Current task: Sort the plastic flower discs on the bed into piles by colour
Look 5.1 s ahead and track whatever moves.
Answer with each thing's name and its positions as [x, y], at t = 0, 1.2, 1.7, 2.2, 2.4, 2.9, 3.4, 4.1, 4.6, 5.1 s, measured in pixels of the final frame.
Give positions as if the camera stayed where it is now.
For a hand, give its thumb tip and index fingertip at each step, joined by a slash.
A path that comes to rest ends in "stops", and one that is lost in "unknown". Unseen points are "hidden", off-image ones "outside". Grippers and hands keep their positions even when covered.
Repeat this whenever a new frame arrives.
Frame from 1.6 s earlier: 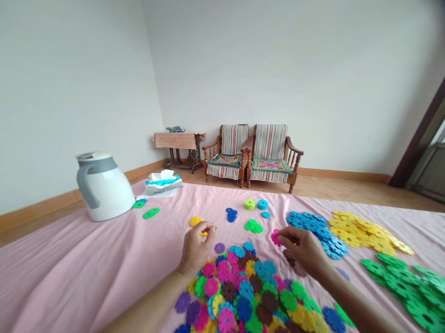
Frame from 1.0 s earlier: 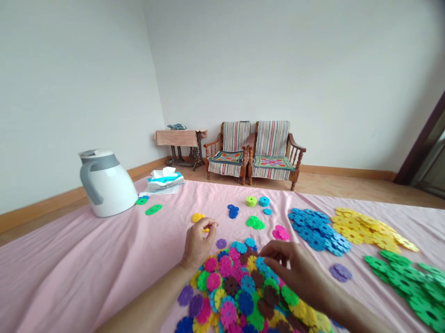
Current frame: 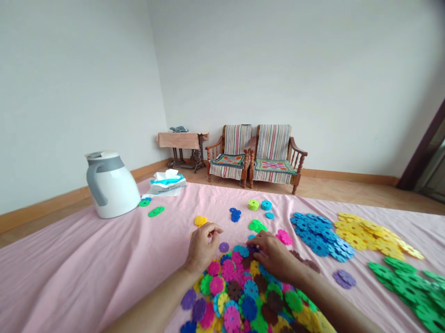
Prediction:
purple flower disc: [253, 249] [245, 254] [333, 257] [343, 276] [343, 276] [343, 276] [343, 276] [343, 276] hidden hidden
purple flower disc: [224, 247] [224, 247] [224, 247] [224, 247] [224, 247] [225, 246] [265, 250] [334, 257] [327, 263] [327, 263]
left hand: [216, 233]/[223, 233] [214, 231]/[221, 232] [215, 231]/[221, 232] [217, 234]/[224, 235] [219, 247]/[228, 247] [223, 249]/[230, 252] [245, 250]/[245, 260] [243, 249]/[244, 260] [239, 245]/[240, 255] [239, 244]/[239, 256]
right hand: [260, 254]/[248, 248] [258, 259]/[256, 258] [336, 263]/[328, 263] [346, 263]/[342, 267] [323, 263]/[323, 272] [307, 273]/[310, 285] [288, 277]/[285, 282] [329, 250]/[329, 260] [353, 305]/[343, 301] [365, 321]/[350, 308]

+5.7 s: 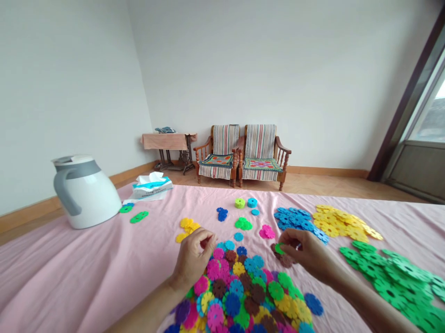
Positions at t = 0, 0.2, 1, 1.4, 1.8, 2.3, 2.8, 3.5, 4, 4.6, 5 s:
green flower disc: [279, 249] [259, 231] [245, 225] [245, 225] hidden hidden hidden hidden hidden hidden hidden
green flower disc: [284, 279] [284, 279] [284, 279] [283, 279] [264, 247] [243, 223] [243, 223] [243, 223] hidden hidden hidden
green flower disc: hidden hidden [295, 296] [295, 296] [295, 296] [295, 296] [295, 296] [295, 296] [258, 238] [243, 223] [243, 223]
right hand: [280, 245]/[282, 252] [260, 228]/[260, 230] [279, 258]/[276, 260] [295, 286]/[285, 275] [268, 245]/[267, 245] [247, 216]/[248, 214] [286, 270]/[287, 271] [306, 300]/[294, 289] [261, 236]/[263, 238] [269, 242]/[268, 246] [320, 297]/[290, 274]

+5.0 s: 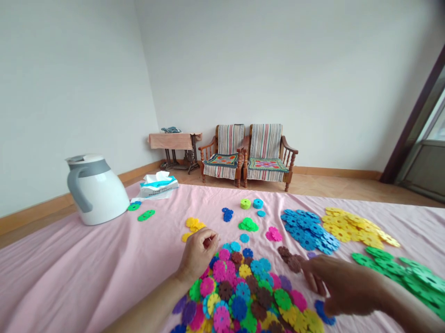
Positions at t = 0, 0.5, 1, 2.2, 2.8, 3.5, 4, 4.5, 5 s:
dark blue flower disc: [324, 312] [323, 311] [284, 254] [228, 214] [228, 214] [228, 214] hidden hidden hidden
purple flower disc: [285, 282] [285, 282] [285, 282] [285, 282] [298, 271] [316, 270] [330, 269] [330, 269] hidden
pink flower disc: [275, 280] [275, 280] [275, 280] [275, 280] [275, 280] [275, 280] [276, 291] [277, 293] [283, 246]
right hand: [331, 305]/[299, 278] [342, 318]/[307, 297] [289, 254]/[288, 254] [293, 269]/[290, 270] [302, 266]/[304, 269] [299, 278]/[294, 278] [283, 290]/[276, 282] [286, 303]/[277, 288] [282, 243]/[283, 248]

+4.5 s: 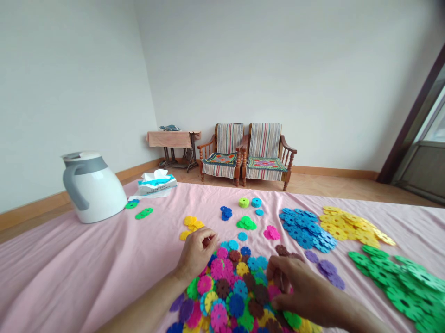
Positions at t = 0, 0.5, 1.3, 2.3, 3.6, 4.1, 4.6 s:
pink flower disc: [274, 291] [280, 244] [276, 237] [276, 237] [276, 237] hidden hidden
pink flower disc: [295, 298] [295, 298] [295, 298] [278, 232] [275, 235] stops
right hand: [283, 301]/[274, 287] [280, 241]/[280, 247] [291, 264]/[289, 268] [281, 231]/[280, 233] unknown

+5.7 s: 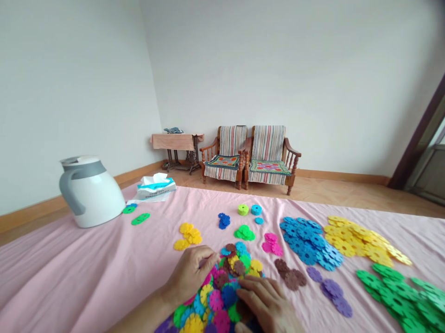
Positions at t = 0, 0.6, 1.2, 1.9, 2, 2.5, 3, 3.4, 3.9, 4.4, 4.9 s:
heap of mixed-colour flower discs: [226, 296] [230, 316] stops
left hand: [219, 255]/[219, 269] [204, 238]/[207, 248] [211, 248]/[210, 262] [232, 252]/[249, 250] [236, 255]/[253, 253] [210, 276]/[233, 275] [208, 267]/[221, 270] [219, 280]/[226, 263] [223, 288]/[230, 264] [225, 296]/[238, 280] [226, 301]/[236, 285]
right hand: [241, 326]/[235, 295] [251, 301]/[244, 291] [251, 305]/[243, 297] [270, 286]/[260, 284] [272, 283]/[263, 286] [267, 283]/[261, 284] [252, 252]/[249, 235] [237, 235]/[239, 222] [251, 250]/[240, 247] [252, 247]/[240, 249] [234, 238]/[236, 232]

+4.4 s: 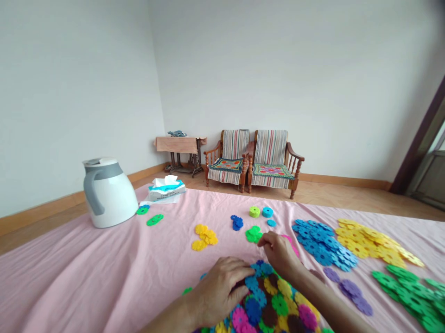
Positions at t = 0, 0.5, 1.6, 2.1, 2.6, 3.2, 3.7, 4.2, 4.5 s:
light blue flower disc: hidden hidden [272, 251] [276, 238] [279, 225] [279, 225] [279, 225] hidden hidden
light blue flower disc: hidden hidden [260, 273] [260, 273] [260, 273] [262, 273] [265, 270] [274, 226] [274, 225]
left hand: [252, 290]/[262, 275] [254, 295]/[261, 280] [242, 266]/[246, 277] [241, 268]/[247, 276] stops
right hand: [269, 246]/[258, 248] [249, 237]/[250, 232] [273, 247]/[269, 254] unknown

